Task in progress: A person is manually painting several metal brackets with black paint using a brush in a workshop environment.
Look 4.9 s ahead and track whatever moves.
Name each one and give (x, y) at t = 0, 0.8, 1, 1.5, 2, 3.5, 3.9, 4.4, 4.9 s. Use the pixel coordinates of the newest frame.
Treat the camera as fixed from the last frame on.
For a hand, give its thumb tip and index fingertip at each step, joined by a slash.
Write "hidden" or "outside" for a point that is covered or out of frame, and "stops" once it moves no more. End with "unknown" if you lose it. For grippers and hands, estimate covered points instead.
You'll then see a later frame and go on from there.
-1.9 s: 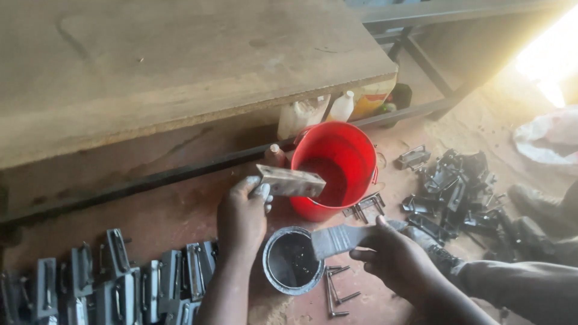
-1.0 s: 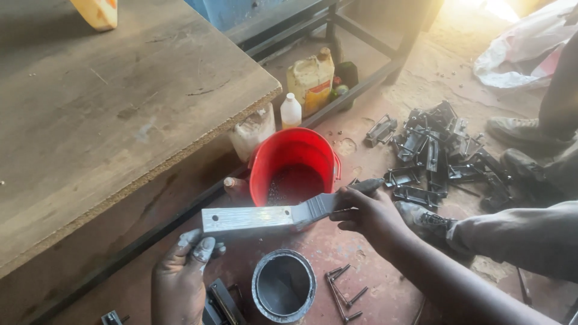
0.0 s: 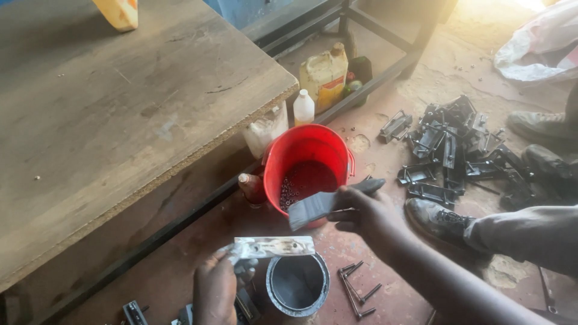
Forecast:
paintbrush: (332, 201) (312, 213) (327, 207) (336, 201) (332, 197) (349, 206) (344, 203) (339, 204) (296, 215)
metal angle bracket with holes: (274, 247) (260, 239) (253, 239) (258, 232) (258, 228) (277, 233) (274, 283) (269, 246) (289, 248)
left hand: (237, 252)/(244, 244) (236, 245)/(237, 241) (209, 265)/(218, 246) (218, 242)/(224, 237) (230, 241)/(235, 233) (240, 242)/(246, 233) (256, 275)/(274, 276) (244, 261)/(244, 248) (249, 248)/(255, 242)
right hand: (340, 190)/(339, 194) (314, 204)/(313, 207) (333, 195)/(327, 202) (342, 189)/(337, 194) (338, 186)/(334, 188) (350, 196)/(348, 200) (343, 190)/(342, 203) (336, 189)/(331, 201) (300, 208)/(295, 208)

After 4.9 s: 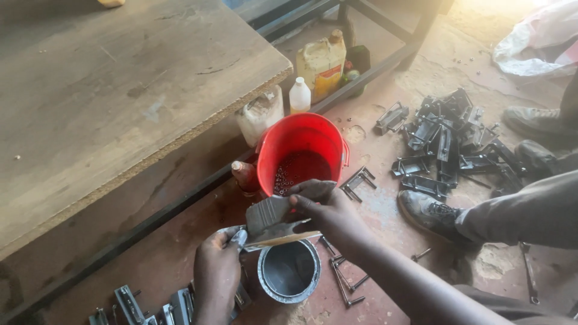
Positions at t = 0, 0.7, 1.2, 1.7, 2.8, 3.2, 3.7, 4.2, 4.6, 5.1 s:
paintbrush: (287, 204) (284, 195) (293, 177) (325, 172) (295, 199) (340, 187) (336, 187) (334, 179) (326, 180) (342, 183)
metal angle bracket with holes: (280, 237) (268, 222) (245, 211) (240, 211) (265, 221) (251, 221) (243, 221) (239, 218) (248, 220) (245, 216)
left hand: (239, 237)/(246, 231) (232, 224)/(237, 217) (200, 223)/(203, 215) (195, 223)/(199, 216) (246, 226)/(253, 225) (202, 223)/(207, 219) (195, 222)/(200, 222) (195, 222)/(201, 221) (205, 227)/(210, 223) (201, 227)/(206, 224)
right hand: (292, 197)/(287, 197) (290, 191)/(284, 188) (303, 173)/(299, 168) (329, 167)/(323, 163) (295, 183)/(299, 193) (340, 172)/(337, 180) (338, 170)/(334, 180) (335, 164)/(331, 176) (326, 168)/(322, 178) (342, 174)/(340, 181)

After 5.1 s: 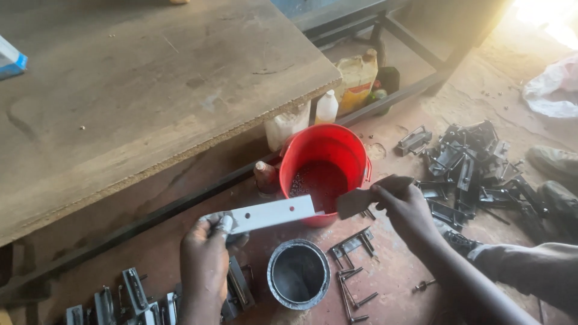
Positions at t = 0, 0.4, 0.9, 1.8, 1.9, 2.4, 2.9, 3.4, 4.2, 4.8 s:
paintbrush: (370, 196) (369, 196) (386, 191) (356, 210) (352, 200) (342, 218) (376, 280) (378, 275) (385, 257) (373, 259)
metal angle bracket with holes: (272, 215) (274, 221) (259, 229) (273, 224) (274, 225) (278, 225) (275, 233) (285, 220) (310, 231) (303, 232)
U-shaped rod with two bolts: (349, 292) (349, 292) (349, 292) (349, 292) (349, 292) (349, 292) (349, 292) (352, 283) (358, 229) (337, 237)
left hand: (230, 218)/(233, 217) (251, 230)/(260, 225) (240, 234)/(255, 228) (238, 225)/(241, 217) (239, 227)/(241, 217) (245, 220)/(244, 217) (241, 222)/(241, 219) (253, 213)/(256, 208) (272, 214)/(274, 208) (266, 215)/(268, 209)
right hand: (372, 187)/(368, 193) (376, 177)/(372, 186) (394, 168)/(394, 181) (356, 199)/(349, 202) (355, 193)/(348, 194) (348, 212)/(340, 210) (369, 256)/(365, 258) (357, 288)/(355, 294) (360, 218)/(358, 229) (340, 231)/(337, 237)

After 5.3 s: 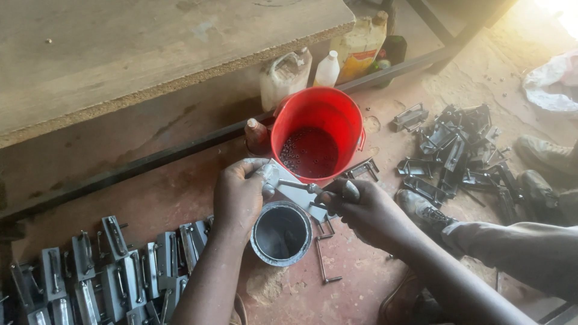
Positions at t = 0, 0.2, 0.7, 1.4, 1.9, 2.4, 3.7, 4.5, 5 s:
paintbrush: (349, 194) (343, 194) (355, 187) (341, 242) (334, 247) (346, 188) (345, 169) (341, 143) (358, 130)
metal angle bracket with holes: (297, 192) (312, 197) (325, 244) (327, 223) (312, 218) (266, 181) (247, 164) (269, 177) (265, 167)
U-shaped rod with two bolts: (321, 197) (319, 193) (353, 229) (340, 216) (333, 200) (276, 164) (240, 155) (284, 147) (265, 162)
left hand: (267, 167)/(269, 163) (285, 170)/(287, 167) (328, 222)/(333, 220) (327, 234)/(315, 197) (325, 235)/(318, 212) (281, 195)/(237, 159) (249, 155)/(221, 178) (264, 154)/(261, 164) (262, 161)/(245, 172)
right hand: (322, 200)/(320, 205) (318, 200)/(327, 189) (344, 194)/(327, 185) (338, 224)/(338, 233) (330, 231)/(324, 237) (357, 164)/(352, 181) (354, 160)/(346, 163) (353, 138)/(349, 142) (373, 126)/(362, 131)

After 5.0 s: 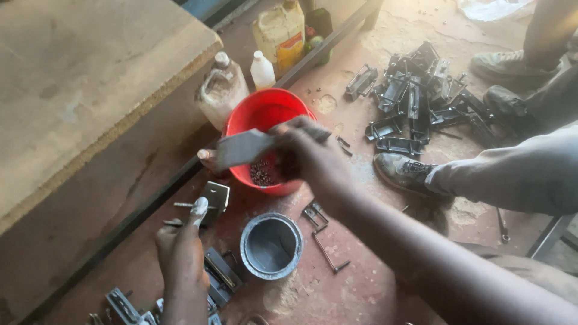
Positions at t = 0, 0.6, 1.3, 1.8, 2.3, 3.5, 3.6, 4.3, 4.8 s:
paintbrush: (269, 141) hidden hidden (363, 185) (351, 178) (333, 192) (333, 195) (330, 200) (330, 204)
metal angle bracket with holes: (210, 204) (217, 217) (200, 192) (223, 188) (254, 172) (259, 187) (263, 188) (262, 188) (275, 188)
U-shaped rod with two bolts: (181, 214) (205, 216) (202, 201) (238, 211) (283, 222) (305, 222) (307, 222) (304, 220) (304, 210)
U-shaped rod with two bolts: (324, 253) (324, 253) (327, 233) (321, 157) (303, 145) (287, 163) (284, 170) (266, 183) (265, 188)
left hand: (204, 200)/(190, 218) (232, 226)/(180, 205) (219, 212)/(175, 180) (244, 210)/(195, 173) (277, 196)/(238, 164) (275, 222)/(240, 179) (278, 218)/(244, 180) (277, 222)/(243, 183) (290, 223)/(235, 183)
right hand: (280, 132)/(275, 139) (325, 234)/(331, 241) (338, 240)/(338, 241) (330, 148)/(330, 150) (315, 145)/(315, 148) (291, 166)/(290, 169) (289, 168)/(287, 173) (281, 186)/(276, 182) (289, 196)/(277, 198)

